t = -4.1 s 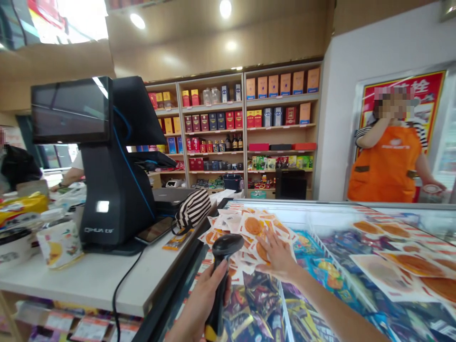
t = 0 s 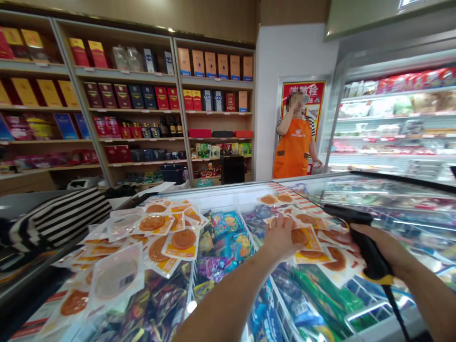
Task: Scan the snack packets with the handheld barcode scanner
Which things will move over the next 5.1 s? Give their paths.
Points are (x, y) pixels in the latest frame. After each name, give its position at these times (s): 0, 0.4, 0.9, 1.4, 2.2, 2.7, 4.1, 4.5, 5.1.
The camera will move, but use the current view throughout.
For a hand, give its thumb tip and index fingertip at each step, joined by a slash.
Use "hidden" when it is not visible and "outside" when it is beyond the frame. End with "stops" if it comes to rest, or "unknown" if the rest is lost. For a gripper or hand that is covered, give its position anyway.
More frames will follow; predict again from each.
black and yellow barcode scanner: (363, 239) (337, 238) (191, 260) (155, 278) (154, 288) (170, 274) hidden (255, 252) (152, 298)
round orange snack packet: (284, 231) (259, 221) (137, 231) (110, 246) (111, 243) (119, 241) (150, 245) stops
round orange snack packet: hidden hidden hidden hidden hidden hidden (283, 237) (179, 224) (102, 241)
left hand: (305, 245)/(293, 222) (246, 228)/(250, 226) (117, 243)/(126, 235) (83, 260)/(94, 250) (86, 260)/(97, 249) (95, 256)/(105, 247) (285, 253)/(283, 239) (175, 233)/(180, 226) (80, 263)/(92, 249)
right hand: (349, 228)/(350, 237) (321, 225)/(322, 232) (183, 239)/(175, 250) (146, 256)/(136, 273) (145, 264)/(136, 286) (163, 252)/(153, 270) unknown

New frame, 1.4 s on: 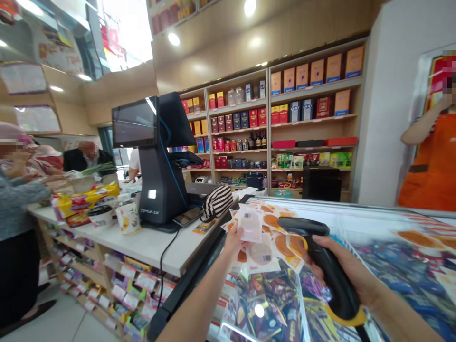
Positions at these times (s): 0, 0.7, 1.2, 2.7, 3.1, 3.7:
black and yellow barcode scanner: (324, 259) (327, 267) (339, 263) hidden (449, 291) (320, 274)
round orange snack packet: (250, 224) (251, 222) (255, 223) (277, 234) stops
round orange snack packet: hidden hidden hidden outside (297, 225) (244, 219)
left hand: (245, 227)/(246, 223) (246, 228)/(247, 224) (250, 227)/(251, 223) outside (302, 231)/(302, 227) (245, 228)/(246, 222)
right hand: (312, 240)/(304, 249) (313, 246)/(309, 259) (326, 243)/(319, 253) unknown

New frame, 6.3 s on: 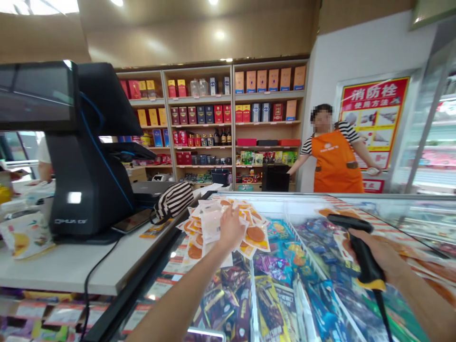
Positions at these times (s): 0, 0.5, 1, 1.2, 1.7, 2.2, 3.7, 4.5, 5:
black and yellow barcode scanner: (361, 247) (431, 265) (418, 262) (389, 257) (287, 250) (261, 252) (259, 252) (256, 255) (255, 256)
round orange snack packet: (212, 224) (214, 244) stops
round orange snack packet: hidden (347, 253) (330, 232) (292, 222) (229, 209) (207, 214) (209, 227) stops
left hand: (244, 227)/(243, 210) (366, 272)/(352, 245) (329, 248)/(330, 242) (293, 226)/(294, 226) (228, 216)/(229, 210) (205, 220)/(205, 214) (204, 233)/(207, 227) stops
right hand: (347, 233)/(350, 240) (415, 250)/(419, 256) (404, 251)/(403, 254) (374, 245)/(373, 249) (277, 234)/(275, 251) (252, 236)/(251, 252) (252, 242)/(251, 258) (250, 245)/(249, 261) (249, 245)/(249, 262)

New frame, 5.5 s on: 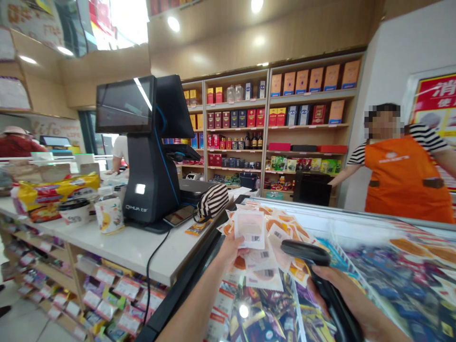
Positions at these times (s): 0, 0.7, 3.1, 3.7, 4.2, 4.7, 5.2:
black and yellow barcode scanner: (322, 280) (332, 277) (224, 241) (218, 260) (224, 266) (224, 271) (231, 274)
round orange snack packet: (249, 229) (242, 220) (256, 242) stops
round orange snack packet: hidden hidden hidden (378, 275) (356, 310) (330, 279) (287, 234)
left hand: (246, 237)/(247, 229) (240, 226)/(239, 223) (231, 235)/(231, 240) (228, 251)/(226, 255) (233, 259)/(231, 264) (234, 263)/(232, 269) (241, 258)/(240, 271)
right hand: (313, 267)/(310, 288) (321, 261)/(318, 278) unknown

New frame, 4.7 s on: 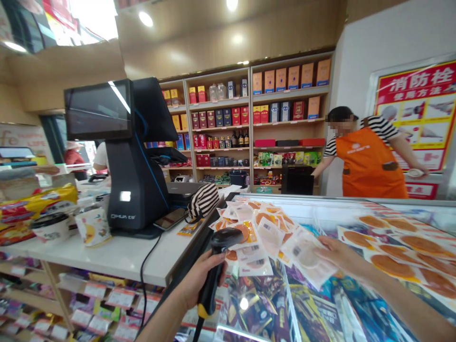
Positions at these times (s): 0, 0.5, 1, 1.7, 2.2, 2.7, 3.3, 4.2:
black and yellow barcode scanner: (217, 263) (223, 264) (228, 252) (198, 263) (228, 257) (228, 263) (228, 270) (234, 266)
round orange snack packet: (309, 256) (272, 223) (288, 217) (294, 246) (296, 251) stops
round orange snack packet: hidden hidden (391, 266) (391, 266) hidden hidden (281, 221) (288, 220)
left hand: (226, 254)/(224, 261) (230, 248)/(230, 261) (238, 237)/(236, 248) (208, 246)/(210, 257) (237, 245)/(235, 257) (238, 249)/(236, 262) (238, 259)/(238, 269) (245, 258)/(245, 267)
right hand: (314, 248)/(311, 251) (281, 225)/(280, 223) (295, 218)/(295, 219) (310, 263)/(301, 255) unknown

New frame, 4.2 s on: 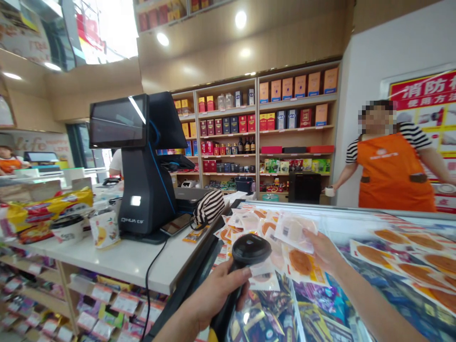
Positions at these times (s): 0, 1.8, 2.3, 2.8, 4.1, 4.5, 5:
black and yellow barcode scanner: (239, 277) (250, 275) (258, 280) (266, 277) (261, 261) (260, 264) (263, 272)
round orange snack packet: (295, 231) (302, 249) (302, 249) (302, 249) (302, 249) hidden hidden
round orange snack packet: (373, 256) (368, 275) (341, 235) (352, 238) hidden (309, 245) (308, 248)
left hand: (250, 270)/(251, 279) (261, 268)/(258, 285) (270, 277)/(267, 286) (279, 273)/(277, 282) (272, 248)/(269, 256) (271, 251)/(267, 263) (275, 257)/(273, 272)
right hand: (301, 230)/(296, 226) (365, 276)/(359, 264) (348, 235)/(346, 235) (348, 239)/(346, 242) unknown

